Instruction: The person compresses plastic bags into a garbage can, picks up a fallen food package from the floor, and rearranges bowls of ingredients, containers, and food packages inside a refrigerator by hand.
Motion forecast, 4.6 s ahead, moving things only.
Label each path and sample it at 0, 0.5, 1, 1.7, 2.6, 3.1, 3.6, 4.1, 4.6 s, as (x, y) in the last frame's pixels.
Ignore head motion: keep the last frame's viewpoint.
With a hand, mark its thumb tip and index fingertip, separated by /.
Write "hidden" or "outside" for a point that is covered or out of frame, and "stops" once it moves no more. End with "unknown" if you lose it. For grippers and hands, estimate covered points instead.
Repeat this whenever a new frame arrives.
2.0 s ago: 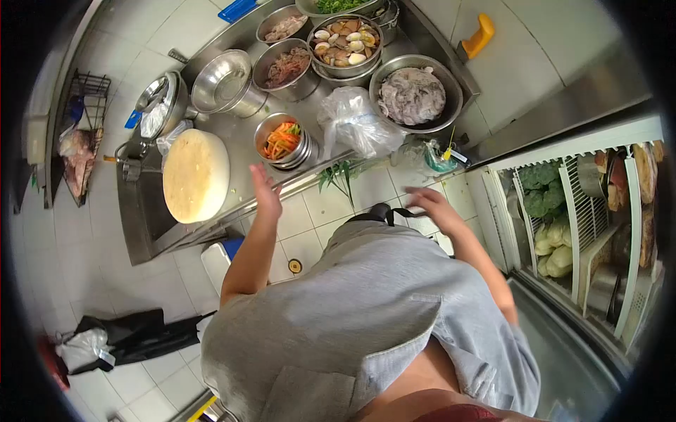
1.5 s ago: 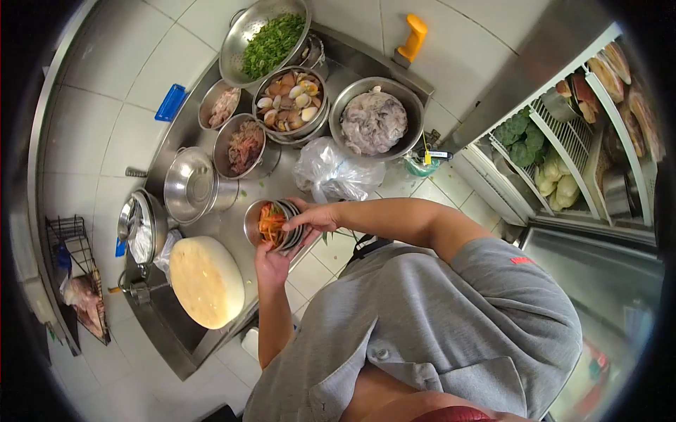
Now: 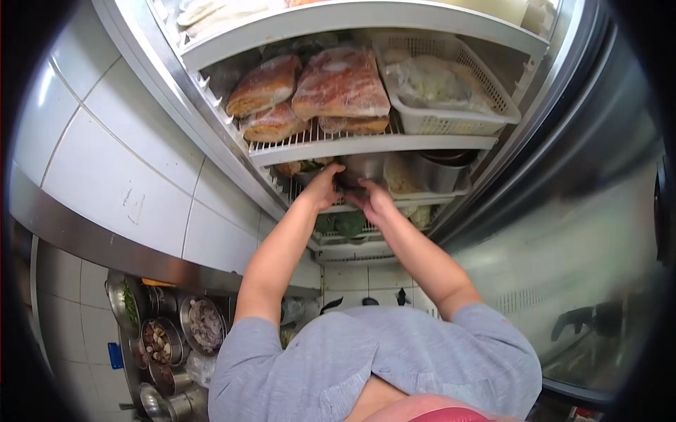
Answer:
left hand: (342, 166)/(348, 165) (327, 201)/(328, 197) (305, 316)/(299, 304) (299, 339)/(294, 334) (342, 281)/(338, 272) (327, 232)/(323, 229) (330, 241)/(330, 238) (323, 258)/(320, 257) (334, 235)/(332, 230)
right hand: (361, 179)/(360, 173) (378, 229)/(381, 217) (444, 357)/(446, 357) (498, 386)/(501, 386) (424, 399)/(431, 397) (368, 337)/(367, 334) stops

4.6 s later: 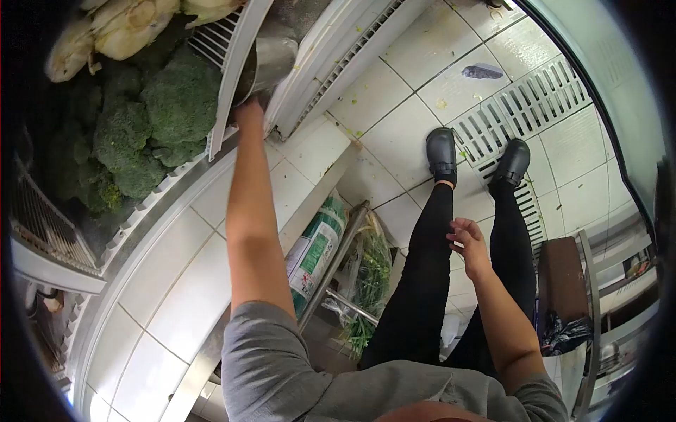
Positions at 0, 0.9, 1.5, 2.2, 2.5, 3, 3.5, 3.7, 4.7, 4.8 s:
left hand: (252, 96)/(245, 92) (264, 139)/(268, 136) (271, 137)/(260, 133) (348, 88)/(326, 65) (318, 170)/(308, 161) (308, 2)/outside outside outside (301, 47)/(315, 47) (269, 91)/(292, 87)
right hand: (459, 230)/(457, 222) (455, 229)/(454, 222) (462, 227)/(460, 219) (465, 226)/(461, 219) stops

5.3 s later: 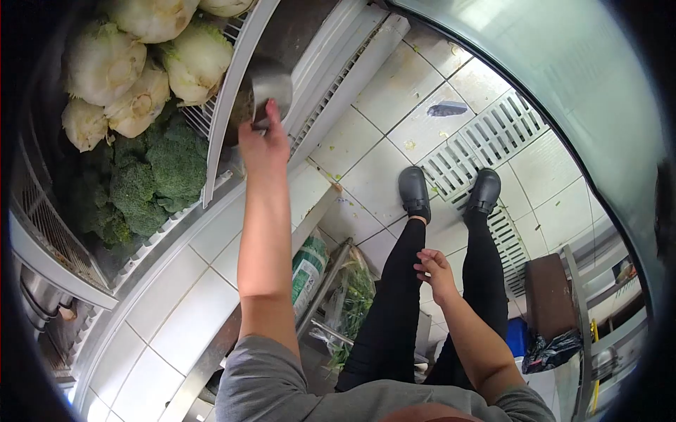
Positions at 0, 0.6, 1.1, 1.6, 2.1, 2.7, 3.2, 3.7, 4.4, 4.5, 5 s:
steel pot of brown food: (262, 93) (294, 41) (307, 54) (307, 54) (307, 54) (307, 54) (302, 39) (255, 129) (243, 145) hidden hidden
left hand: (250, 112)/(256, 103) (313, 73)/(292, 70) (268, 94)/(256, 90) (264, 101)/(246, 97) (314, 98)/(302, 74) (280, 145)/(278, 146) (268, 70)/(274, 66) (228, 146)/(234, 133) (217, 145)/(223, 137) (237, 156)/(238, 153) (307, 366)/(297, 352)
right hand: (425, 258)/(423, 253) (422, 258)/(421, 253) (418, 259)/(418, 254) (418, 258)/(417, 253) (420, 258)/(419, 254) (422, 261)/(421, 256) (436, 263)/(436, 256) (512, 262)/(514, 251) (528, 304)/(530, 298) (530, 316)/(532, 309) (643, 301)/(642, 285)

